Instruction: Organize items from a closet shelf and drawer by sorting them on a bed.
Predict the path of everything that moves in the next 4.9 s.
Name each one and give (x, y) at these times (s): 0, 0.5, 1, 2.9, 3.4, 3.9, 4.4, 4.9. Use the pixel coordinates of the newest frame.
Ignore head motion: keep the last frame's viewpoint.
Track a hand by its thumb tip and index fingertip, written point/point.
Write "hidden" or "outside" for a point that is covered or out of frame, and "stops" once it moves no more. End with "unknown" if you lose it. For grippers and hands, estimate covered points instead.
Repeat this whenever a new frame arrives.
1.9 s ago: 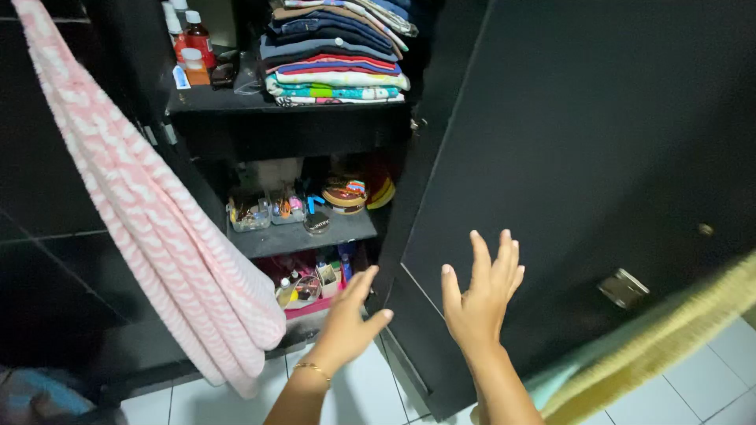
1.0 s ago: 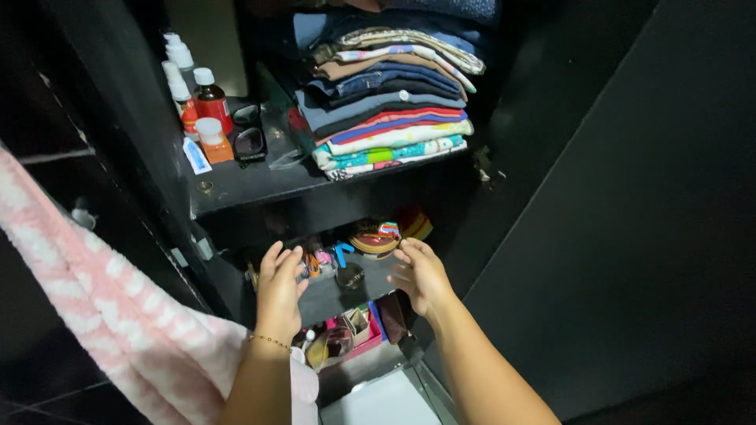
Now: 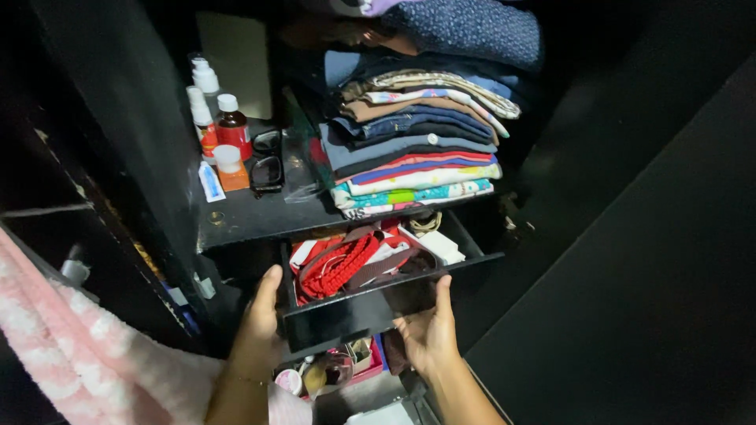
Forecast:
black drawer: (380, 274) (384, 290) (388, 316) outside outside hidden hidden hidden
pile of belts, headbands and cables: (366, 257) (373, 276) (383, 304) outside outside outside hidden outside
black closet door: (650, 295) (650, 295) (650, 295) (650, 295) (650, 295) (650, 295) (650, 295) outside
left hand: (272, 270)/(302, 269) (319, 318)/(297, 272) (317, 362)/(303, 312) unknown
right hand: (448, 277)/(409, 270) (503, 287)/(487, 295) (505, 327)/(498, 326) unknown

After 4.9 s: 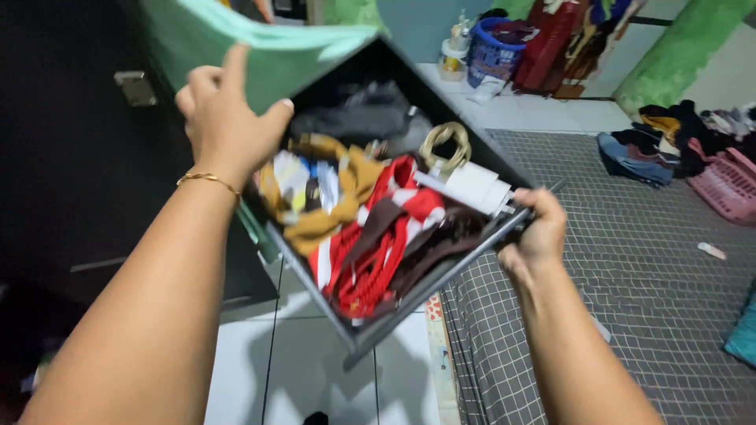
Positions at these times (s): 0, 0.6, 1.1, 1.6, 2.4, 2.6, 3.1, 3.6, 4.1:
black drawer: (384, 201) (367, 248) (365, 259) (491, 303) outside outside outside outside outside
pile of belts, headbands and cables: (378, 207) (358, 269) (364, 278) (474, 308) outside outside outside outside outside
mint green towel: (248, 53) (217, 74) (246, 119) (261, 233) stops
black closet door: (83, 153) (148, 165) hidden hidden hidden hidden hidden hidden hidden
left hand: (286, 107)/(235, 43) (361, 89)/(358, 85) (339, 121)/(320, 91) (422, 250)/(419, 242) (586, 393)/(573, 381) (614, 415)/(596, 400) outside outside outside/(624, 421)
right hand: (526, 191)/(519, 193) (479, 258)/(495, 243) (499, 289)/(512, 272) (566, 391)/(564, 395) outside outside outside outside outside

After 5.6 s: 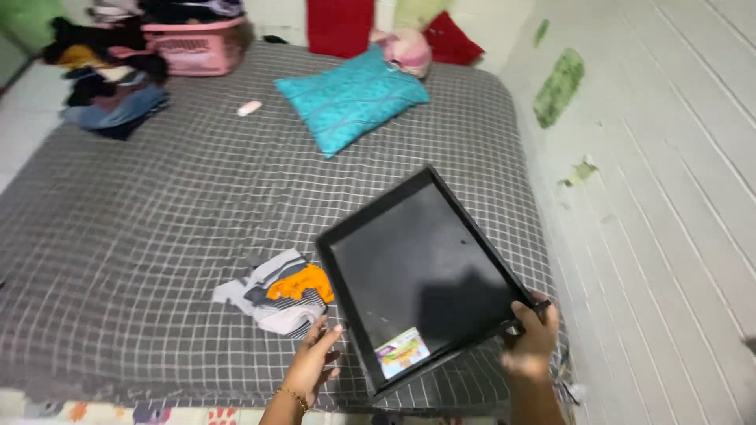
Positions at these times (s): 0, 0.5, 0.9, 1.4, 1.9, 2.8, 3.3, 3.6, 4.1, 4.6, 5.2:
black drawer: (419, 277) (206, 338) outside outside outside outside outside outside outside outside outside
colorful plastic card: (402, 352) outside outside outside outside outside outside outside outside outside outside
left hand: (338, 328)/(325, 320) outside/(181, 414) outside outside outside outside outside outside outside outside outside
right hand: (518, 305)/(530, 293) (356, 314)/(340, 283) outside/(195, 407) outside outside outside outside outside outside outside outside

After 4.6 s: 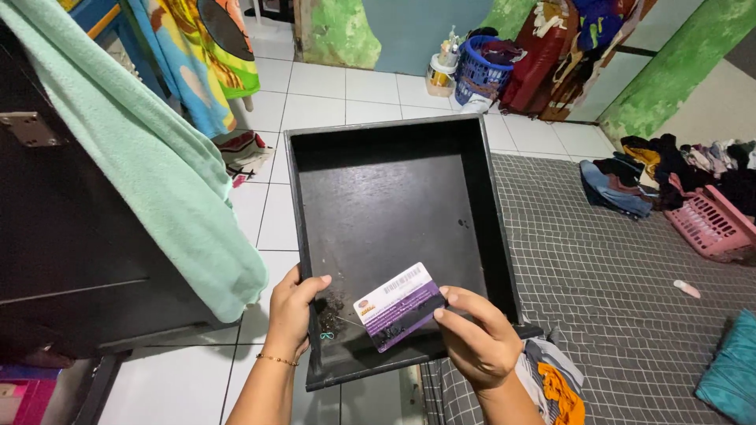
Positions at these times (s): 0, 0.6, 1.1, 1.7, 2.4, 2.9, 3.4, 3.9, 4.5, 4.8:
black drawer: (399, 246) (389, 256) (349, 272) (274, 316) (105, 424) outside outside outside outside outside
colorful plastic card: (399, 307) (345, 328) (299, 355) outside outside outside outside outside outside outside
left hand: (324, 279)/(329, 265) (311, 292)/(313, 272) (272, 322)/(269, 301) (195, 402)/(194, 378) outside outside outside outside outside outside
right hand: (439, 311)/(439, 308) (369, 316)/(367, 310) (314, 328)/(313, 330) (254, 393)/(253, 388) outside outside outside outside outside outside

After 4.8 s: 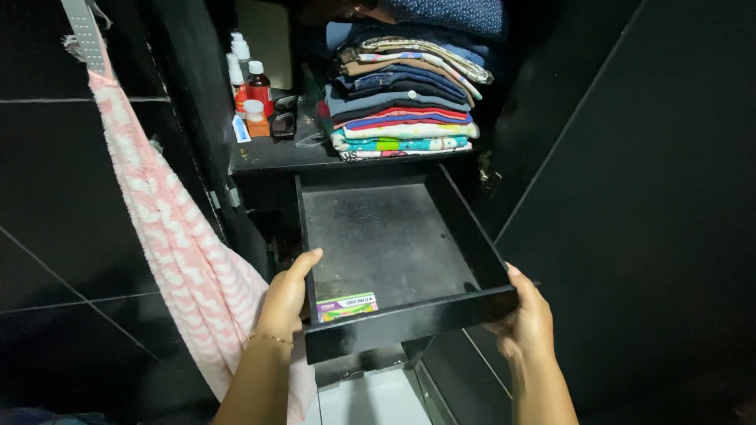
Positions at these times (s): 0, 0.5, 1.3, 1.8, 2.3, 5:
black drawer: (396, 257) (384, 237) (380, 212) (368, 193) (362, 189) (362, 189)
bunch of hair clips: (359, 252) (359, 252) (359, 252) (359, 252) (359, 252) (373, 285)
left hand: (313, 253)/(327, 269) (298, 220)/(319, 233) (296, 235)/(288, 220) (324, 234)/(314, 208) (300, 245)/(296, 231) (330, 319)/(331, 318)
right hand: (516, 273)/(499, 263) (469, 248)/(504, 225) (395, 219)/(435, 191) (383, 234)/(372, 199) (378, 239)/(373, 209) (370, 295)/(380, 296)

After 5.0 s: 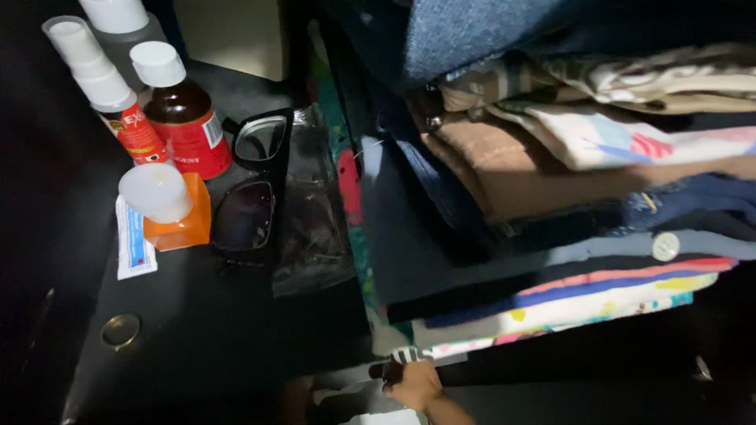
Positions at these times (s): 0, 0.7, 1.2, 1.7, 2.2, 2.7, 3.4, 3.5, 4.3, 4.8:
clear plastic accessory box: hidden (315, 346) (315, 351) (314, 377) outside outside outside outside outside hidden
bunch of hair clips: (390, 372) (379, 352) (382, 364) outside outside outside hidden hidden hidden hidden
left hand: (325, 406)/(326, 395) (313, 374)/(316, 368) (299, 396)/(304, 392) outside outside outside outside outside outside outside
right hand: (384, 393)/(398, 386) (373, 404)/(369, 338) (372, 420)/(376, 357) outside/(428, 415) outside outside unknown

